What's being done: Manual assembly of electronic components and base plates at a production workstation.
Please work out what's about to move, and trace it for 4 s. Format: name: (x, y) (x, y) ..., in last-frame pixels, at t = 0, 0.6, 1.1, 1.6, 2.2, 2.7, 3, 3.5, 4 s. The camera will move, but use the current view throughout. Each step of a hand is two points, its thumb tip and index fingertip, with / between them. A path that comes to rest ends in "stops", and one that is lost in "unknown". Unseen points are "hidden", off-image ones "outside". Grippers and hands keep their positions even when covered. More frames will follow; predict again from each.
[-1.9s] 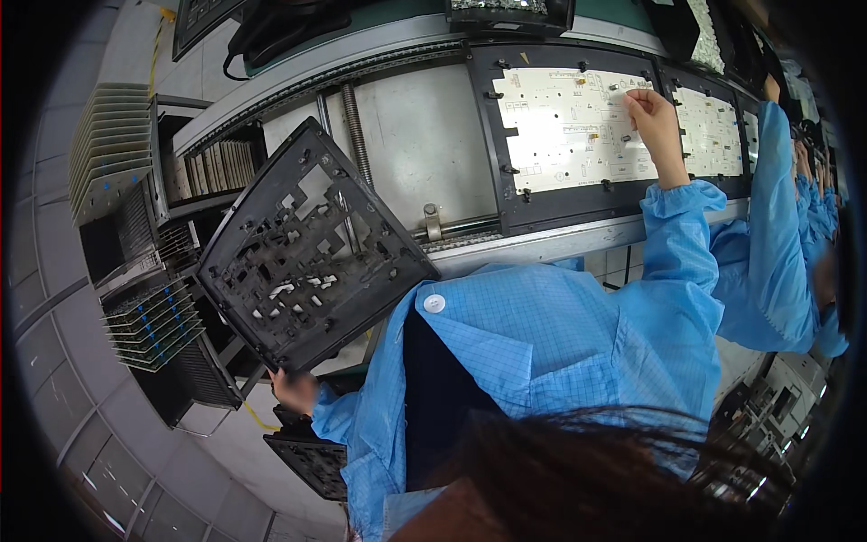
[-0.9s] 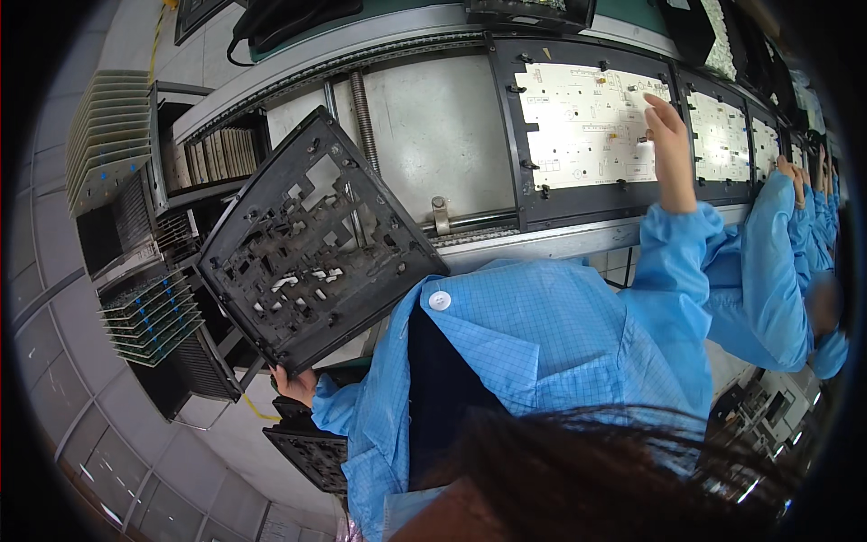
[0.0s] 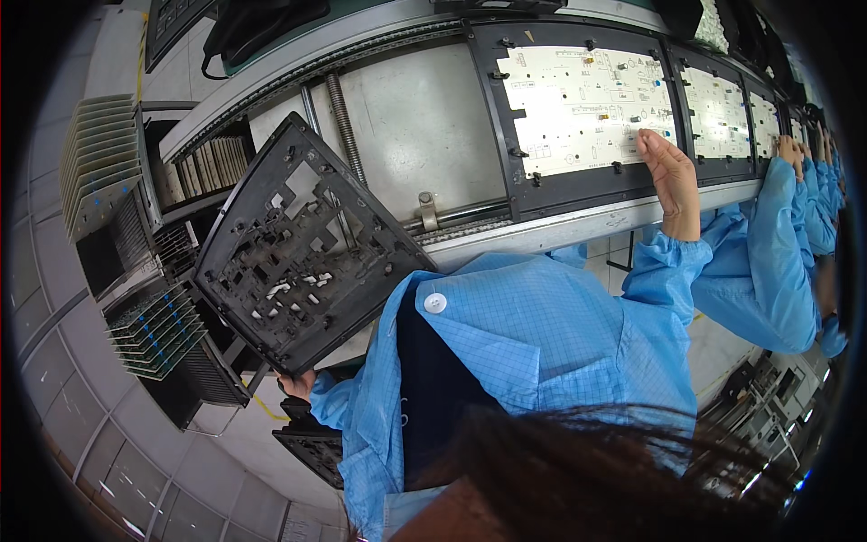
black plastic board carrier tray: (305, 251) (303, 251) (295, 249) (308, 249) (322, 242) (364, 154) (355, 156) (401, 144) (401, 144)
left hand: (280, 380)/(274, 353) (280, 385)/(270, 356) (274, 382)/(266, 349) (290, 360)/(275, 341) (272, 335)/(257, 314) (276, 226)/(264, 214) (283, 227)/(258, 219) (191, 321)/(176, 354) (178, 361)/(165, 394)
right hand: (651, 139)/(643, 128) (643, 138)/(642, 130) (636, 131)/(638, 126) (636, 124)/(637, 113) (446, 194)/(434, 156) (503, 157)/(505, 120) (499, 152)/(502, 107) unknown

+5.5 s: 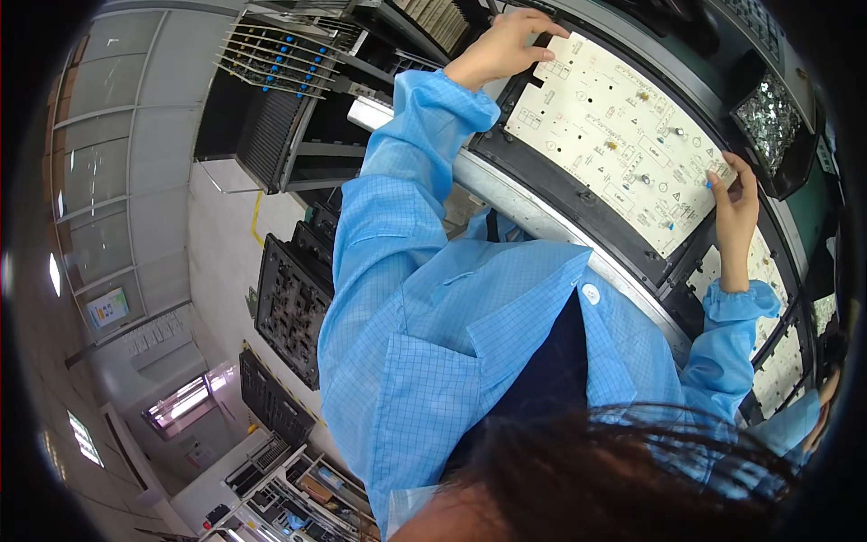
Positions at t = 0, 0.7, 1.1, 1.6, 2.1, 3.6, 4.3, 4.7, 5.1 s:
left hand: (545, 57)/(561, 34) (561, 48)/(568, 31) (579, 46)/(584, 39) (541, 54)/(550, 44) (548, 60)/(549, 56) (498, 148)/(512, 135) (574, 208)/(591, 191) (581, 190)/(590, 195) (534, 109)/(545, 84)
right hand: (716, 171)/(725, 153) (725, 166)/(729, 159) (716, 164)/(722, 173) (651, 91)/(650, 85) (722, 173)/(717, 152) (650, 260)/(660, 249) (685, 249)/(695, 247) (681, 247)/(686, 247) (751, 176)/(758, 164)

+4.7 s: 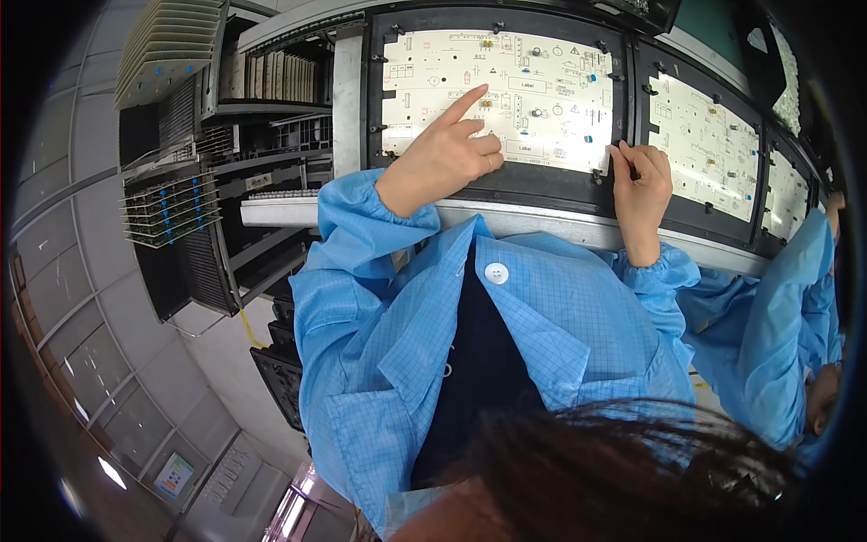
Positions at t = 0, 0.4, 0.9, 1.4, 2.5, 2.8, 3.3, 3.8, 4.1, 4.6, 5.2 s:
left hand: (480, 161)/(493, 159) (386, 116)/(380, 87) (369, 130)/(360, 116) (328, 139)/(319, 132) (506, 84)/(507, 79) (484, 69)/(481, 66) (517, 59)/(504, 48) (530, 40)/(524, 34) (533, 38)/(527, 35) (537, 45)/(539, 39) (525, 103)/(528, 94)
right hand: (616, 150)/(623, 147) (646, 34)/(646, 17) outside outside (568, 93)/(563, 90) (557, 85)/(555, 82) (601, 85)/(601, 74) (656, 96)/(645, 88) (655, 98)/(644, 89) (637, 95)/(625, 83) (605, 70)/(601, 63)

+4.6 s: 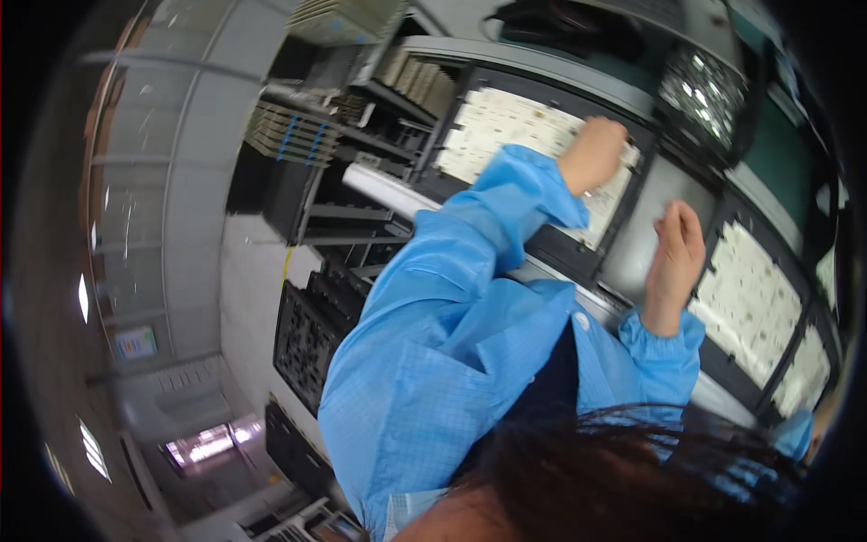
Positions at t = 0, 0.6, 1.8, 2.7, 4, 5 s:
left hand: (616, 147)/(621, 144) (587, 190)/(592, 183) (597, 163)/(595, 161) (594, 124)/(595, 117) (641, 157)/(643, 150) (615, 204)/(621, 198)
right hand: (674, 209)/(669, 199) (657, 183)/(658, 177) (641, 167)/(656, 147) (612, 178)/(615, 171) (670, 225)/(668, 214) (675, 179)/(682, 172)

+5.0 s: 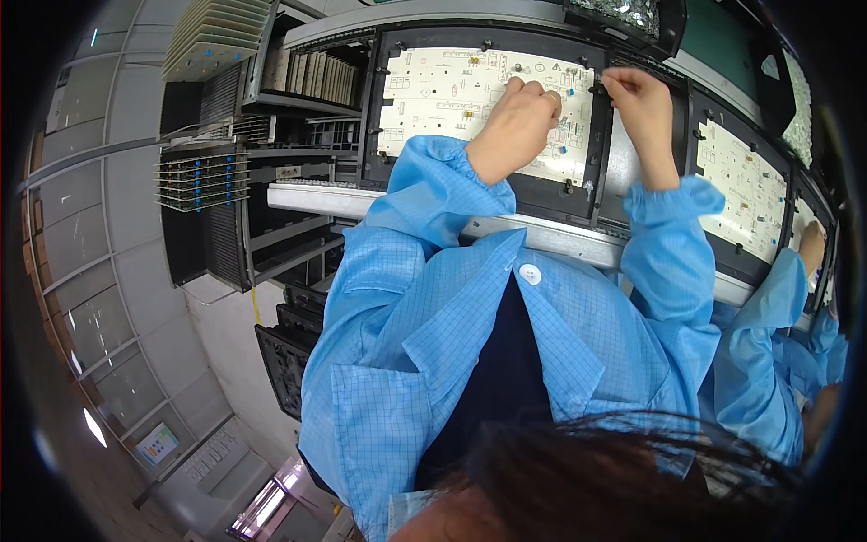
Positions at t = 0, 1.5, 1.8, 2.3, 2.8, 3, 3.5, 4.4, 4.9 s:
left hand: (550, 122)/(554, 114) (541, 102)/(545, 96) (563, 121)/(567, 119) (565, 125)/(567, 117) (566, 127)/(568, 120) (569, 129)/(571, 125) (561, 117)/(576, 116) (517, 91)/(522, 88) (562, 118)/(564, 109)
right hand: (605, 78)/(609, 69) (574, 123)/(576, 116) (613, 112)/(610, 102) (618, 115)/(617, 106) (619, 114)/(618, 105) (614, 113)/(614, 105) (590, 128)/(591, 120) (585, 120)/(582, 111) (622, 113)/(622, 111)

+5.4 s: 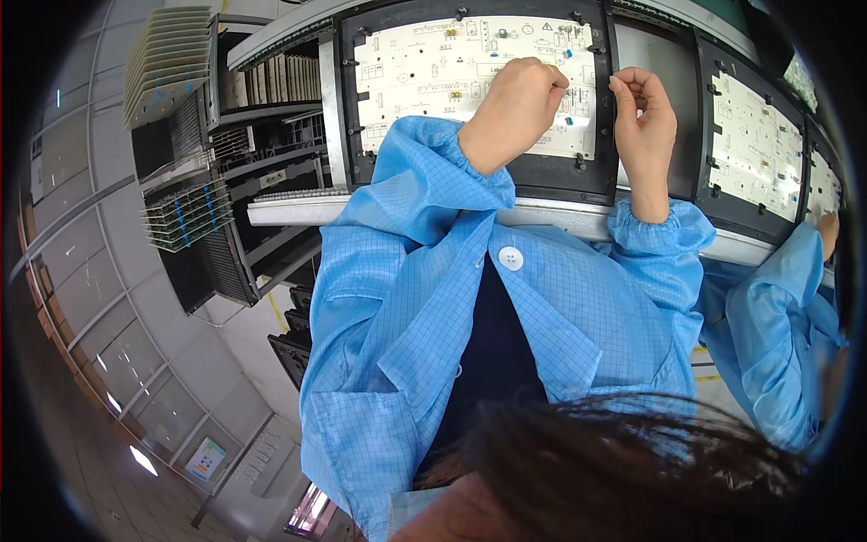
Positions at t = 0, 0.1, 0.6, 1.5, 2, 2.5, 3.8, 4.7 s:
black plastic board carrier tray: (477, 95) (477, 95) (477, 95) (477, 95) (484, 89) (512, 85) (539, 80) hidden
white printed circuit board: (477, 88) (477, 88) (477, 88) (477, 88) (486, 84) (514, 79) (541, 76) hidden
left hand: (560, 93)/(560, 90) (561, 91)/(561, 90) (538, 97)/(545, 85) outside (345, 121)/(351, 101) (361, 112)/(373, 101) (402, 105)/(413, 99) (332, 391)/(337, 407)
right hand: (616, 80)/(618, 76) (612, 80)/(612, 76) (601, 94)/(601, 77) (596, 97)/(588, 84) (675, 66)/(677, 57) unknown

